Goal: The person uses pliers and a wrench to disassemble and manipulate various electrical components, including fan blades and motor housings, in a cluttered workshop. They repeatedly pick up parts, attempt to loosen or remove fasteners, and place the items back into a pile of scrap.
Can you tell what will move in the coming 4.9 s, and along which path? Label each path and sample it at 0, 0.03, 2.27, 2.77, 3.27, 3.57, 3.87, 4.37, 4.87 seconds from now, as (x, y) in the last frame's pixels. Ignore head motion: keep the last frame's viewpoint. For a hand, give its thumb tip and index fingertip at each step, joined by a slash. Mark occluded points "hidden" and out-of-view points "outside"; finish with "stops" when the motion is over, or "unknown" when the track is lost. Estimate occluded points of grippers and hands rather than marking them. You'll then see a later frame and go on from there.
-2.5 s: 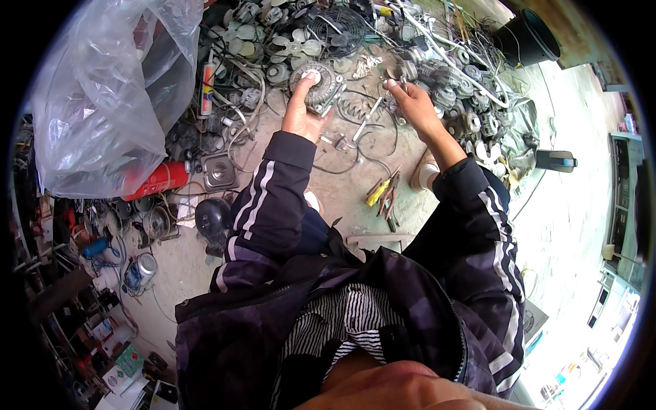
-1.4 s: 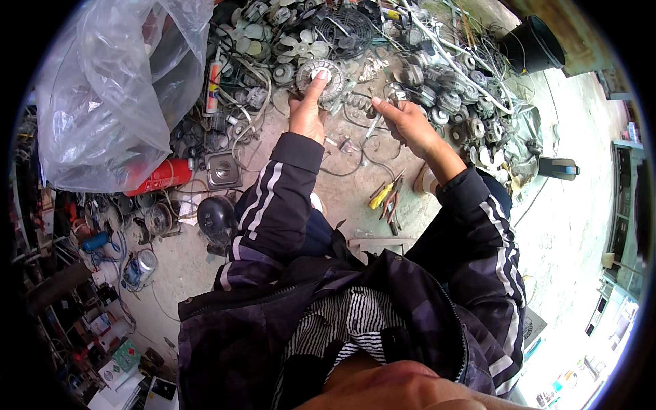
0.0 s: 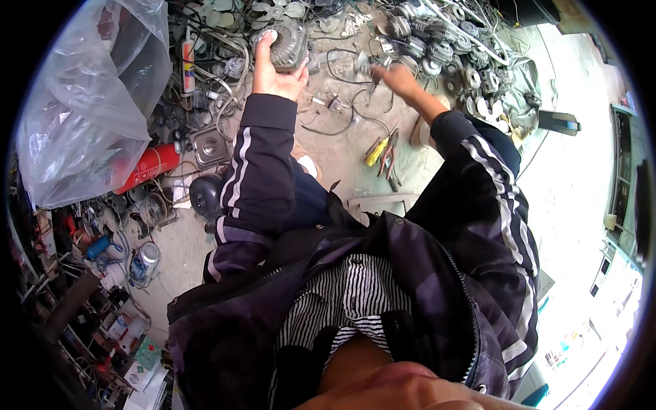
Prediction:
round gray metal motor: (284, 46) (284, 46) hidden (299, 66) stops
slim metal socket wrench: (373, 88) (371, 94) (354, 154) stops
left hand: (263, 37)/(278, 42) (267, 36)/(281, 42) (313, 54)/(305, 52) (338, 40)/(331, 40) (300, 19)/(296, 18) (214, 36)/(227, 32) (233, 16)/(200, 10) (202, 46)/(202, 48) (200, 38)/(209, 39)
right hand: (368, 64)/(380, 79) (365, 78)/(379, 89) (425, 73)/(422, 74) outside unknown

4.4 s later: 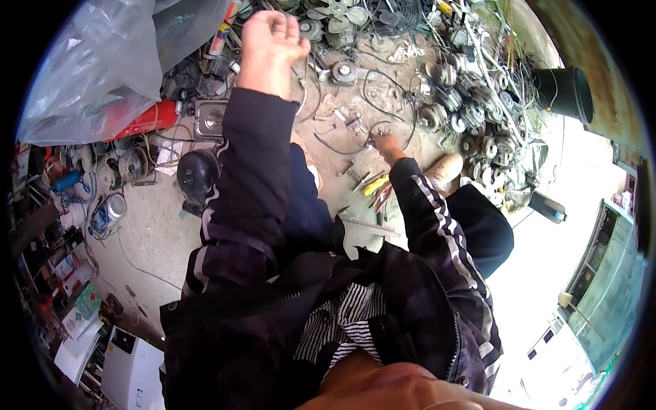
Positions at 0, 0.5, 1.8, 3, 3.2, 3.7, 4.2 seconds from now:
round gray metal motor: (344, 73) (344, 73) (441, 110) hidden hidden hidden hidden
motor with white five-blade fan: (342, 12) (342, 12) (342, 12) (342, 12) (342, 12) (340, 4) outside
left hand: (276, 13)/(274, 14) (281, 3)/(286, 7) outside (260, 4)/(265, 7) (244, 6)/(254, 9) (232, 7)/(243, 6) (238, 3)/(248, 6)
right hand: (373, 133)/(369, 138) (354, 93)/(352, 92) (450, 114)/(445, 115) (369, 43)/(368, 46) (360, 40)/(362, 42) (351, 29)/(350, 31) (343, 23)/(350, 26)

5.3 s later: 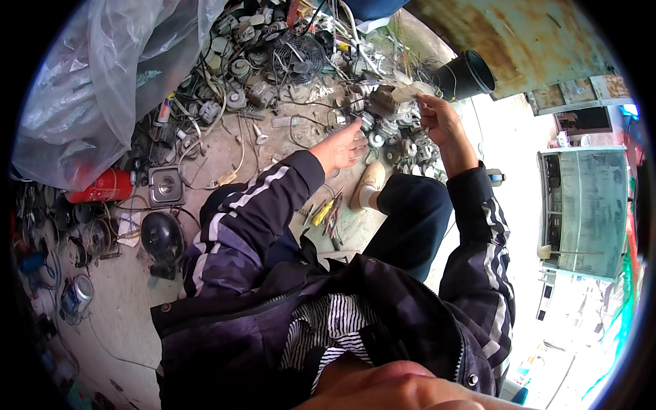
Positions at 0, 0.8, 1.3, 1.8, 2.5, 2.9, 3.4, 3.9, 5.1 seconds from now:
motor with white five-blade fan: (398, 94) (364, 85) (342, 76) (334, 81) (320, 77) (329, 79) (324, 79) (327, 89) (325, 94)
flat silver wrench: hidden hidden (400, 113) (385, 84) (379, 85) (381, 84) (355, 90) (345, 101) (333, 110)
left hand: (361, 116)/(363, 134) (342, 74)/(353, 86) (319, 76)/(330, 78) (307, 89)/(317, 81) (273, 72)/(302, 74) (312, 85)/(321, 83) (319, 92)/(318, 86) (325, 100)/(320, 94) (327, 104)/(317, 101)
right hand: (420, 90)/(426, 102) (398, 94)/(400, 102) (407, 100)/(398, 95) (393, 94)/(376, 96) (390, 90)/(375, 97) (388, 94)/(373, 97) (367, 103)/(358, 116) (357, 114)/(353, 128) (341, 120)/(342, 134)

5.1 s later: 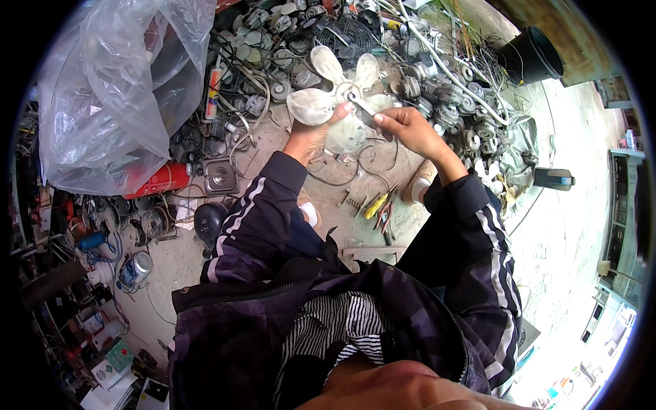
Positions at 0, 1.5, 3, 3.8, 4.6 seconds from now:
flat silver wrench: (366, 108) (367, 108) (361, 100) (384, 90) (362, 104)
left hand: (351, 104)/(344, 100) (352, 109)/(342, 100) (343, 97)/(334, 89) (357, 108)/(346, 97) (347, 98)/(335, 89)
right hand: (375, 119)/(379, 134) (379, 118)/(380, 129) (378, 111)/(374, 119) (400, 96)/(396, 107) (376, 116)/(369, 125)

